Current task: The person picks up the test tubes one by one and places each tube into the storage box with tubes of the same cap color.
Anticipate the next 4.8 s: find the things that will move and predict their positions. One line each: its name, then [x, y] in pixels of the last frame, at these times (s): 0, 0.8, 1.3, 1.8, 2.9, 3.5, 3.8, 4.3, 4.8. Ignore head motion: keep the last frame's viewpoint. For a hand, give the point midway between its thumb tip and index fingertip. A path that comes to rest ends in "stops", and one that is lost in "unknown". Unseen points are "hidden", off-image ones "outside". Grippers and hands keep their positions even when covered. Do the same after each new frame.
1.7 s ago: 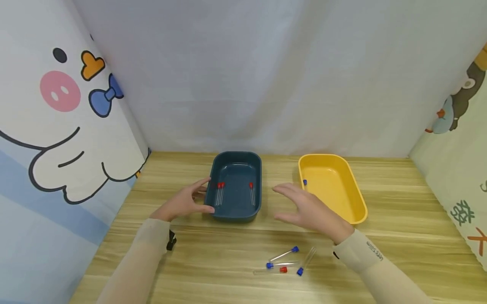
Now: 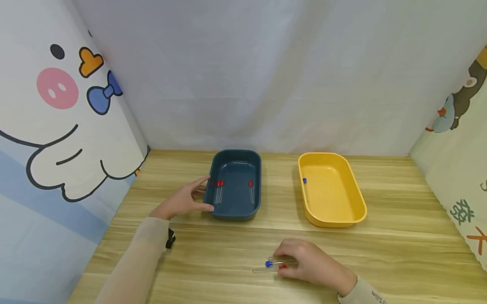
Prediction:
clear test tube with red cap: [270, 269] [270, 271] [270, 271] [272, 260] [294, 236] [296, 223] [294, 224] [291, 226] [290, 217]
right hand: [270, 260] [274, 267] [274, 265] [276, 253] [283, 233] [286, 219] [284, 220] [281, 221] [283, 206]

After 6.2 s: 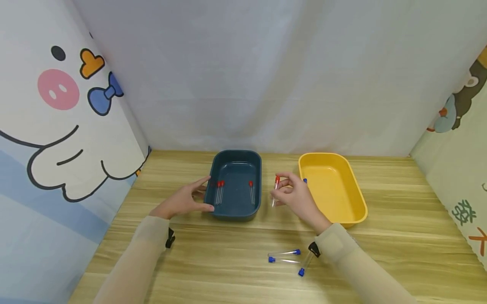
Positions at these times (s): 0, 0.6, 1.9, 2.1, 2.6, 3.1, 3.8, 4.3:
clear test tube with red cap: [275, 191] [252, 183] [230, 186] [229, 187] [225, 190] [222, 192] [226, 190] [226, 190]
right hand: [268, 182] [247, 174] [226, 180] [226, 183] [225, 184] [224, 182] [232, 171] [244, 166]

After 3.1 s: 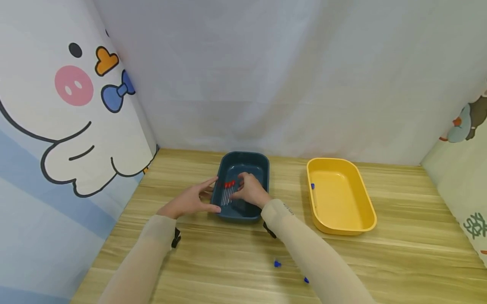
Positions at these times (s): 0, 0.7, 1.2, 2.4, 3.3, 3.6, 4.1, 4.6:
left hand: [218, 189] [219, 188] [220, 187] [237, 189] [261, 207] [269, 217] [278, 231] [283, 242]
right hand: [231, 184] [240, 173] [253, 168] [296, 171] [315, 191] [329, 194] [349, 193] [355, 192]

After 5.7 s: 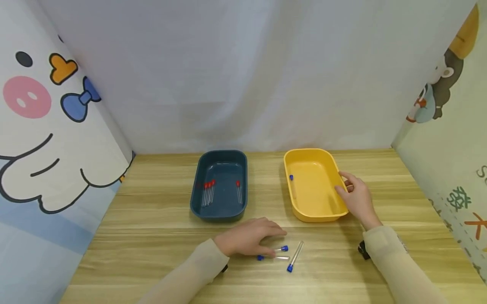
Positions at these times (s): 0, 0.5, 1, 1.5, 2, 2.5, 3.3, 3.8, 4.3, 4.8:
clear test tube with blue cap: [276, 250] [277, 250] [275, 247] [273, 242] [272, 237] [269, 234] [267, 237] [263, 239] [267, 237] [277, 230]
left hand: [277, 239] [280, 241] [278, 239] [278, 237] [275, 231] [274, 229] [268, 234] [264, 234] [268, 232] [276, 222]

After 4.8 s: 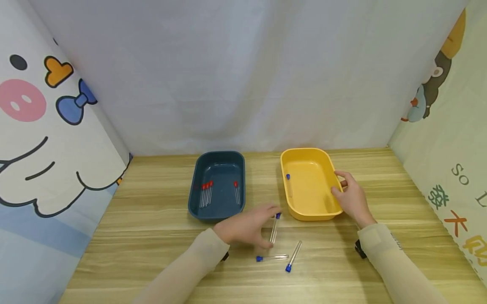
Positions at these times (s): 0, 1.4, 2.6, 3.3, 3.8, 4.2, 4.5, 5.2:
clear test tube with blue cap: [275, 230] [297, 189] [296, 183] hidden hidden [291, 187] stops
left hand: [274, 222] [294, 186] [295, 180] [293, 182] [296, 180] [294, 177] [292, 176] [281, 185]

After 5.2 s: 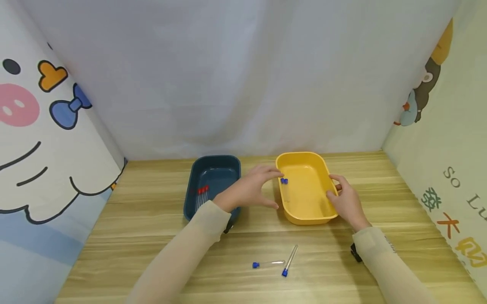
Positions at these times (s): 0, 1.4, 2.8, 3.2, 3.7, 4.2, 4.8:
clear test tube with blue cap: [269, 263] [269, 263] [269, 259] [271, 248] [276, 226] [272, 216] [274, 206]
left hand: [276, 189] [264, 240] [255, 251] [258, 242] [263, 224] [262, 212] [268, 202]

